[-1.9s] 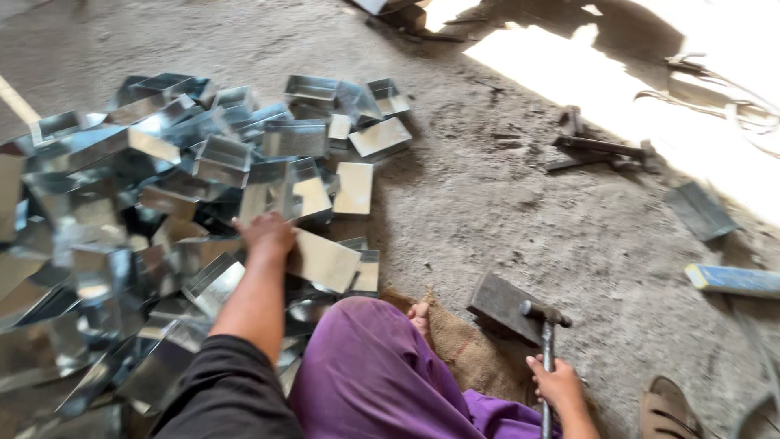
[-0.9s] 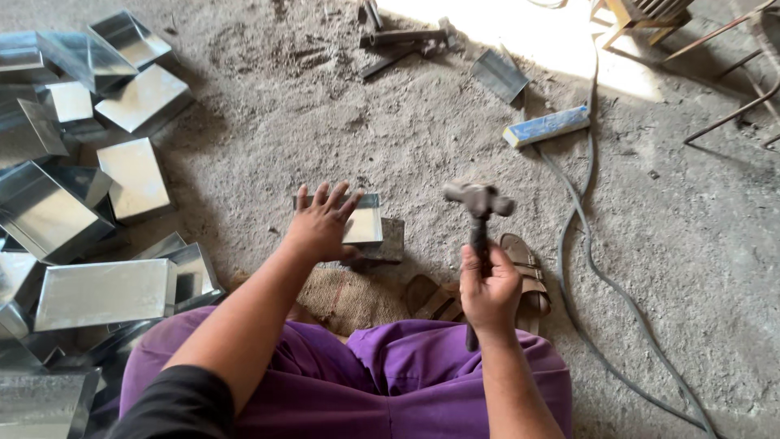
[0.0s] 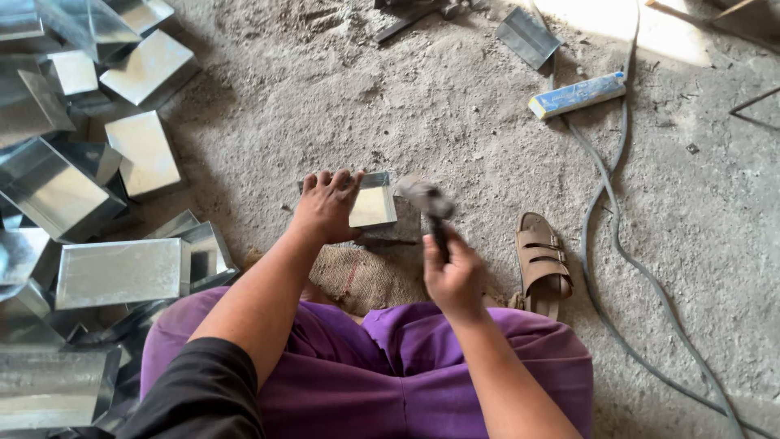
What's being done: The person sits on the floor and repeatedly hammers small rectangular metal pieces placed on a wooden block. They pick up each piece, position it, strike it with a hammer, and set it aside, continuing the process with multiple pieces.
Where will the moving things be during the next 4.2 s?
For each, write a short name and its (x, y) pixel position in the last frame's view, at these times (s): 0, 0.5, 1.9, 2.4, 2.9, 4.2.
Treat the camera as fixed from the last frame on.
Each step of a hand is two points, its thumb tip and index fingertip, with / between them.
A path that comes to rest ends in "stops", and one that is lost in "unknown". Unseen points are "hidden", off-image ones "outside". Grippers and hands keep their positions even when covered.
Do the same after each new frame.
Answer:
ball-peen hammer: (435, 222) (534, 212) (456, 210) (497, 209) (427, 215) (407, 170)
small sheet-metal box: (360, 201) (346, 222) (377, 184) (353, 217) (339, 226) (402, 195)
left hand: (364, 237)/(358, 168) (363, 210)/(329, 177) (385, 222)/(350, 150) (361, 212)/(341, 171) (354, 203)/(332, 179) (376, 194)/(373, 172)
right hand: (426, 239)/(428, 231) (513, 245)/(508, 229) (449, 237)/(452, 225) (485, 241)/(479, 243) (426, 233)/(429, 227) (420, 197)/(425, 172)

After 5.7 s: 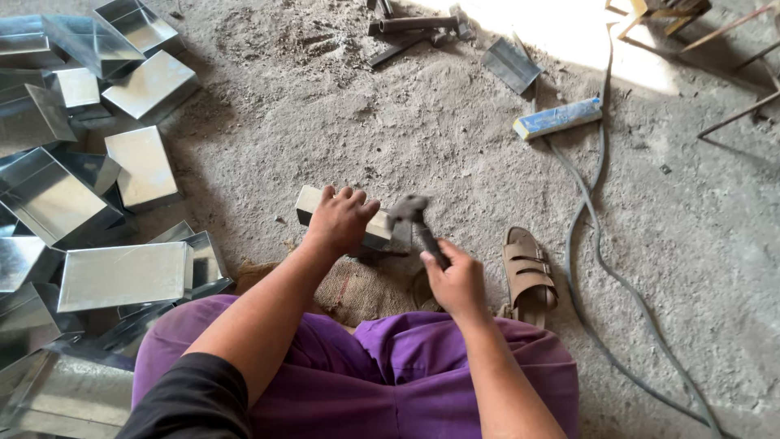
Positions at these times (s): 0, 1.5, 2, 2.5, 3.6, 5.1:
ball-peen hammer: (422, 232) (433, 239) (527, 214) (425, 230) (470, 207) (409, 247)
small sheet-metal box: (345, 219) (341, 237) (345, 220) (344, 220) (358, 221) (358, 226)
left hand: (362, 225)/(374, 204) (315, 225)/(315, 174) (355, 220)/(365, 209) (355, 222)/(365, 210) (366, 226)/(380, 204) (367, 224)/(356, 190)
right hand: (429, 253)/(431, 246) (433, 257)/(438, 249) (497, 246)/(497, 244) (427, 251)/(434, 238) (463, 240)/(471, 221) (418, 261)/(419, 257)

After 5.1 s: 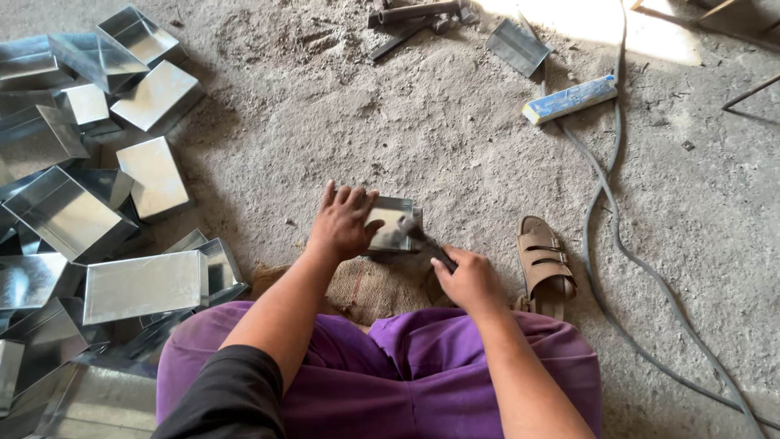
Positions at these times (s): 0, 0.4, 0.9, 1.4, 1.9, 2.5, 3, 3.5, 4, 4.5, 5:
ball-peen hammer: (427, 244) (425, 239) (536, 224) (441, 225) (405, 254) (414, 249) (413, 214) (440, 239) (448, 244) (472, 225) (447, 250)
small sheet-metal box: (375, 224) (356, 213) (362, 221) (341, 234) (414, 217) (496, 101) stops
small sheet-metal box: hidden hidden hidden hidden hidden hidden hidden hidden (171, 268) (353, 223) (363, 224)
left hand: (384, 222)/(372, 189) (371, 214)/(353, 180) (365, 240)/(342, 181) (350, 233)/(323, 201) (413, 226)/(432, 177) (346, 272)/(327, 246) (206, 318)/(196, 312) (112, 313)/(129, 327) (196, 293)/(192, 294) (355, 240)/(357, 241) (369, 258)/(354, 191)
right hand: (436, 257)/(437, 253) (429, 256)/(432, 247) (519, 262)/(522, 245) (438, 246)/(440, 244) (404, 268)/(415, 259) (410, 266)/(418, 257) (416, 238)/(428, 226) (438, 260)/(446, 252) (440, 259)/(441, 253) (460, 252)/(466, 236) (445, 263)/(445, 255)

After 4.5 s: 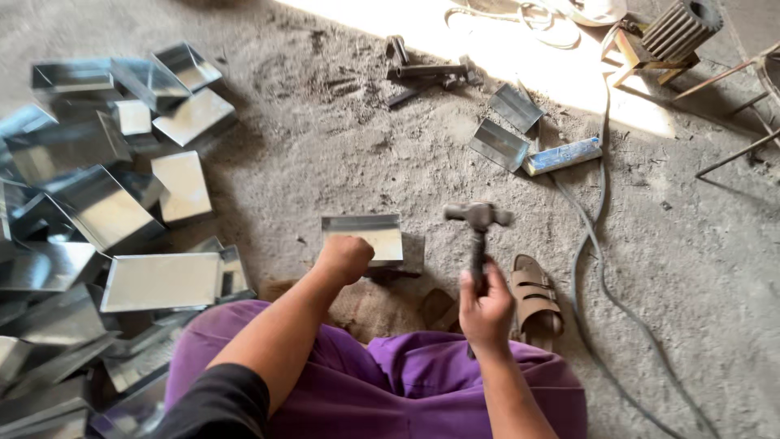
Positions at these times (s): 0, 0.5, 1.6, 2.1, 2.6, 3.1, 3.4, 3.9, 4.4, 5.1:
ball-peen hammer: (478, 246) (452, 269) (474, 258) (621, 231) (467, 239) (475, 257) (452, 250) (456, 257) (544, 260) (466, 264)
small sheet-metal box: (363, 240) (373, 242) (388, 256) (408, 243) (413, 243) (367, 245) (362, 243) (375, 241) (356, 256) (382, 254)
left hand: (364, 256)/(365, 258) (376, 274)/(368, 210) (367, 242)/(367, 235) (382, 243)/(377, 218) (387, 238)/(389, 220) (373, 242)/(386, 233) (374, 243)/(381, 234) (389, 244)/(371, 205) (369, 254)/(341, 214) (356, 264)/(393, 213)
right hand: (465, 269)/(472, 256) (449, 281)/(450, 274) (468, 278)/(474, 264) (539, 256)/(540, 239) (460, 268)/(463, 246) (462, 270)/(461, 264) (449, 271)/(455, 264) (453, 275)/(458, 267) (510, 282)/(512, 265) (453, 271)/(451, 277)

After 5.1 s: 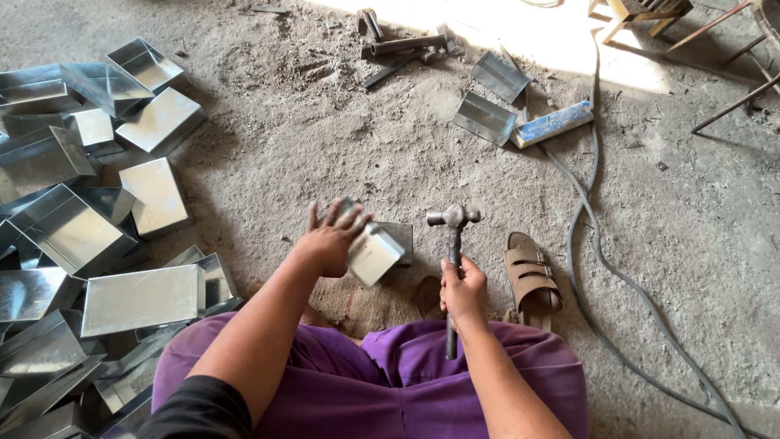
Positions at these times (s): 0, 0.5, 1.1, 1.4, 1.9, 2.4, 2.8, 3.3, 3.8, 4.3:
ball-peen hammer: (455, 250) (456, 247) (428, 248) (532, 217) (402, 203) (537, 215) (434, 236) (472, 230) (433, 248) (480, 247)
small sheet-metal box: (367, 246) (363, 238) (357, 234) (362, 237) (398, 233) (356, 231) (350, 232) (360, 235) (350, 235) (336, 241)
left hand: (341, 259)/(375, 202) (349, 225)/(346, 218) (360, 235)/(370, 218) (368, 228)/(370, 216) (368, 230)/(368, 213) (358, 227)/(372, 215) (357, 234)/(364, 221) (364, 271)/(353, 199) (346, 273)/(344, 203) (337, 233)/(312, 215)
right hand: (441, 259)/(441, 264) (445, 263)/(447, 262) (431, 270)/(437, 259) (508, 257)/(499, 265) (418, 230)/(413, 221) (510, 251)/(513, 233) (434, 258)/(440, 254) (465, 259)/(466, 251) (435, 268)/(436, 262) (447, 259)/(439, 252)

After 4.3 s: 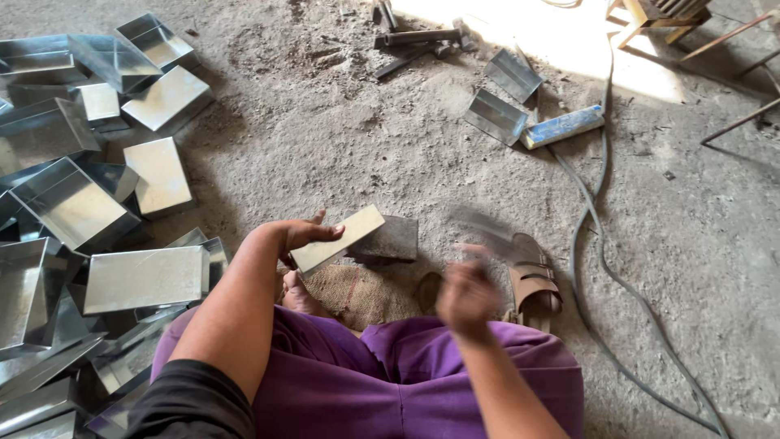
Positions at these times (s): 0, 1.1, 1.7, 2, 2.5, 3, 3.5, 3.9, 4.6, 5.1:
ball-peen hammer: (485, 250) (412, 273) (413, 271) (422, 269) (446, 237) (443, 260) (418, 266) (485, 221) (425, 240) (454, 241)
small sheet-metal box: (338, 239) (370, 235) (520, 116) (531, 116) stops
small sheet-metal box: (145, 279) (145, 279) (145, 279) (145, 279) (145, 279) (208, 246) (346, 235) (347, 227) (342, 227) (346, 222)
left hand: (340, 232)/(315, 213) (374, 297)/(374, 204) (501, 184)/(499, 119) (272, 244)/(244, 217) (195, 304)/(160, 255) (228, 250)/(226, 196) (343, 224)/(353, 204) (352, 221)/(364, 207) (355, 220)/(366, 210) (372, 228)/(346, 184)
right hand: (452, 261)/(443, 254) (402, 287)/(415, 275) (405, 296)/(421, 276) (410, 288)/(422, 275) (436, 259)/(439, 255) (439, 275)/(441, 277) (419, 270)/(415, 277) (473, 260)/(471, 249) (426, 264)/(434, 242) (450, 270)/(454, 254)

